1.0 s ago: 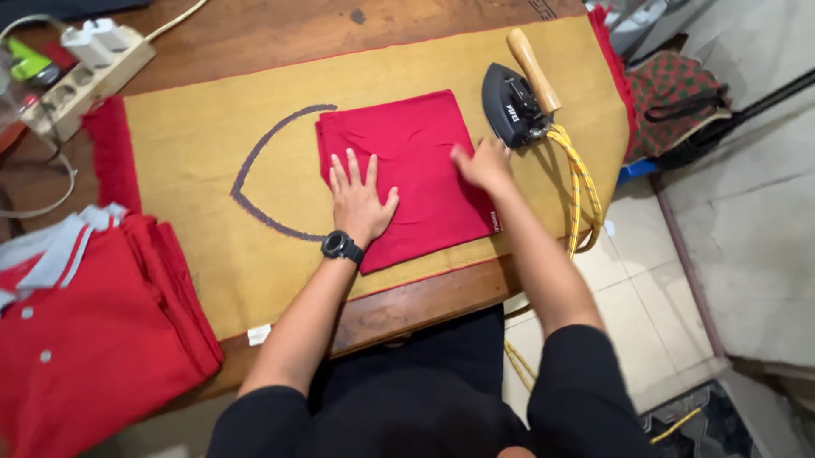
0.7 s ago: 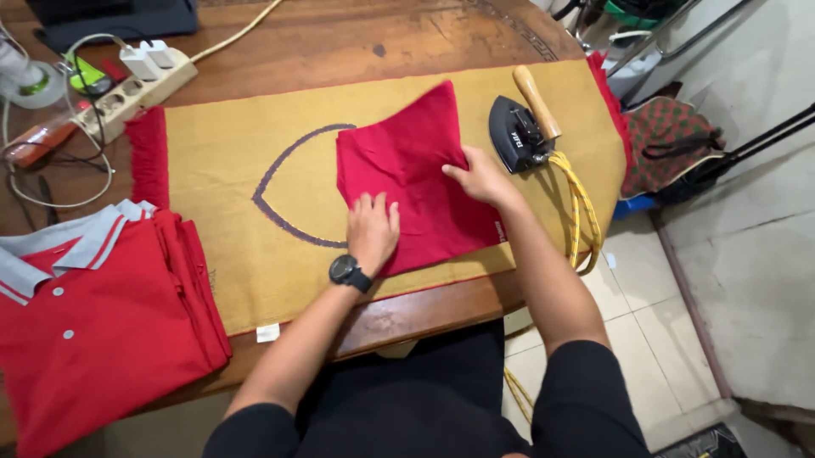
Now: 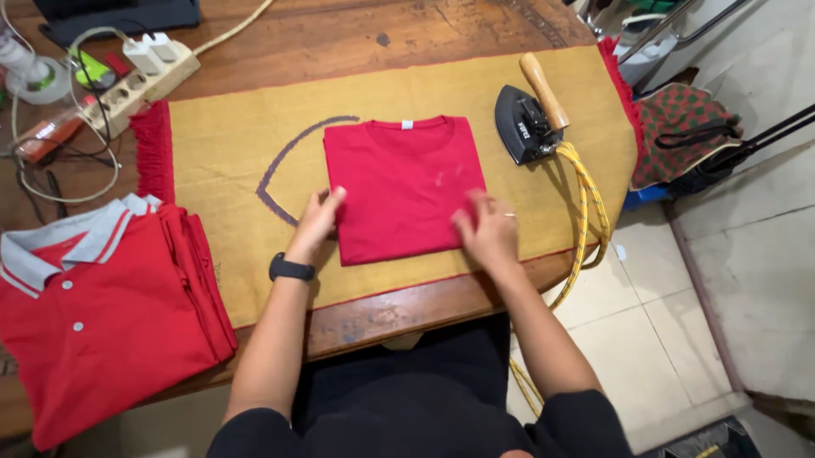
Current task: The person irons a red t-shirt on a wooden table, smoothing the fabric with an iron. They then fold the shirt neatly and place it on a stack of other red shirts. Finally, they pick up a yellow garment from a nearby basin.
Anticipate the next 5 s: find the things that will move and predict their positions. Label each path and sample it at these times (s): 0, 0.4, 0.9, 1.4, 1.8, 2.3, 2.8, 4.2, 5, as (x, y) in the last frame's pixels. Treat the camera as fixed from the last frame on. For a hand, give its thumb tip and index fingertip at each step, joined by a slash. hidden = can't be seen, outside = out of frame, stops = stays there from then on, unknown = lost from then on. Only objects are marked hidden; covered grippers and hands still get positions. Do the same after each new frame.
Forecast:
black iron with wooden handle: (530, 120) (530, 120) (530, 120) (516, 152) (469, 171) (454, 187) (358, 178) (474, 200) (476, 211)
left hand: (347, 188)/(332, 189) (344, 229)/(327, 191) (416, 210)/(399, 178) (415, 209)/(398, 177) (412, 237)/(391, 202) (399, 280)/(373, 240) (395, 305)/(366, 260) (408, 269)/(398, 250) (399, 271)/(397, 242)
right hand: (455, 213)/(470, 193) (464, 220)/(492, 196) (464, 150)/(491, 123) (524, 123)/(540, 127) (478, 151)/(499, 144) (454, 172)/(471, 159) (353, 160)/(362, 138) (485, 181)/(504, 174) (484, 194)/(500, 181)

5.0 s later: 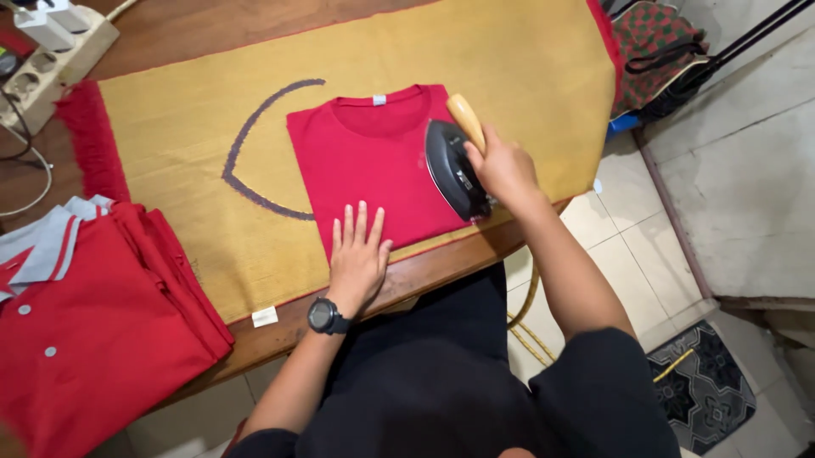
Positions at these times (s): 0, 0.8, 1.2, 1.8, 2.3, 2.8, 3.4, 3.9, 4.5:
crimson crew-neck t-shirt: (385, 172) (385, 172) (385, 172) (385, 172) (385, 172) (385, 172) (378, 173) (120, 181) (103, 396)
black iron with wooden handle: (460, 165) (344, 142) (345, 154) (331, 139) (458, 139) (495, 64) (488, 75) (488, 75) hidden
left hand: (389, 241)/(382, 210) (289, 144)/(292, 141) (295, 116)/(292, 119) (277, 114)/(273, 104) (310, 117)/(288, 108) (306, 133)/(284, 144) (325, 171)/(301, 156) (14, 240)/outside outside
right hand: (466, 147)/(480, 130) (341, 123)/(351, 102) (349, 142)/(351, 115) (328, 122)/(333, 101) (466, 120)/(487, 102) (499, 25)/outside (425, 148)/(430, 127) (233, 103)/(226, 71) (157, 342)/(161, 341)

